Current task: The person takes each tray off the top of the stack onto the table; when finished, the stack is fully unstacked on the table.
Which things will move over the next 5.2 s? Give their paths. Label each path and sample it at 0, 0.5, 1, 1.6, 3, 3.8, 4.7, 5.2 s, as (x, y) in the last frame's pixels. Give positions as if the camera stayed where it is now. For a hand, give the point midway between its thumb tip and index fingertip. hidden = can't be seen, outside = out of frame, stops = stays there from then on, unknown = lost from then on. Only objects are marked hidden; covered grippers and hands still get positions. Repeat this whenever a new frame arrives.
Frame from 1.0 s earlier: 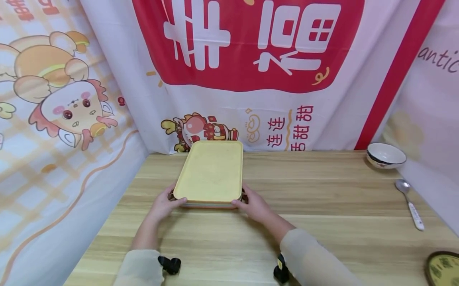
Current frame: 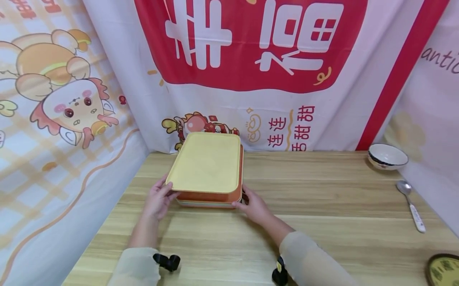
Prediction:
yellow tray: (207, 160) (177, 158) (151, 168) (147, 177) (148, 183) stops
orange tray: (212, 195) (212, 195) (212, 195) (212, 195) (212, 195) (212, 195) (211, 171) (211, 169)
left hand: (168, 177) (137, 177) (109, 187) (103, 192) (99, 198) (160, 185) (177, 194) (177, 193)

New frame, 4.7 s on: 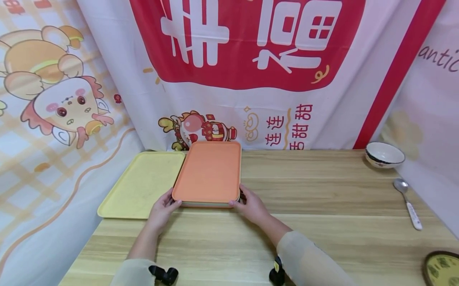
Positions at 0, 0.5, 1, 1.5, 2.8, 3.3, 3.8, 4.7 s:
orange tray: (209, 171) (209, 169) (208, 168) (211, 167) (267, 163) (277, 172) (273, 174) (272, 174)
right hand: (231, 191) (229, 186) (230, 184) (235, 182) (297, 183) (305, 188) (300, 189) (298, 194)

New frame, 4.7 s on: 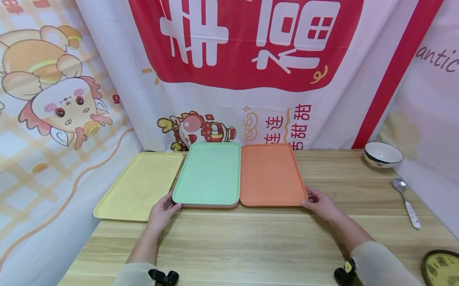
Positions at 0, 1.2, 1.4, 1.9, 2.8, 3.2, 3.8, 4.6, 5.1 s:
green tray: (209, 172) (209, 172) (209, 172) (209, 172) (208, 170) (208, 170) (212, 164) (247, 145) (285, 148)
right hand: (298, 194) (261, 186) (248, 188) (234, 193) (230, 189) (231, 184) (235, 178) (276, 163) (318, 168)

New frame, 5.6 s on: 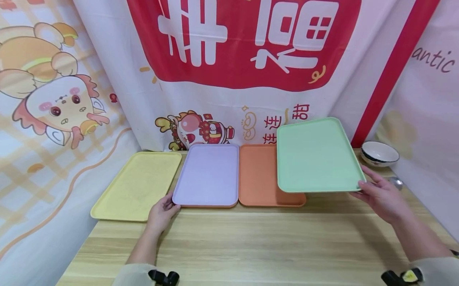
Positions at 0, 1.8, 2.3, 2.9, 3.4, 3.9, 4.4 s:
green tray: (317, 155) hidden hidden (335, 177) stops

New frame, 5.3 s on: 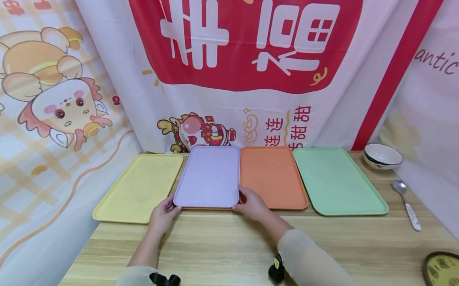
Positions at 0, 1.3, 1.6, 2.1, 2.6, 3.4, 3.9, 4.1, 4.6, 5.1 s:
lavender tray: (209, 176) (215, 171) (223, 169) (251, 164) (271, 179) (278, 221) (281, 230) (281, 235) (283, 243) (281, 249)
right hand: (232, 195) (238, 184) (248, 183) (286, 172) (312, 166) (307, 180) (304, 188) (304, 193) (302, 201) (301, 207)

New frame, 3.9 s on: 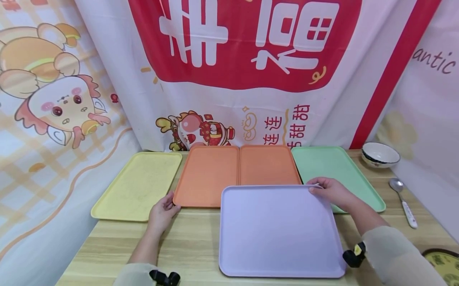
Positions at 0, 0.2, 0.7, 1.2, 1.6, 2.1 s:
lavender tray: (280, 228) (279, 233) (282, 241) (280, 247) stops
right hand: (303, 186) (303, 191) (300, 199) (299, 205) stops

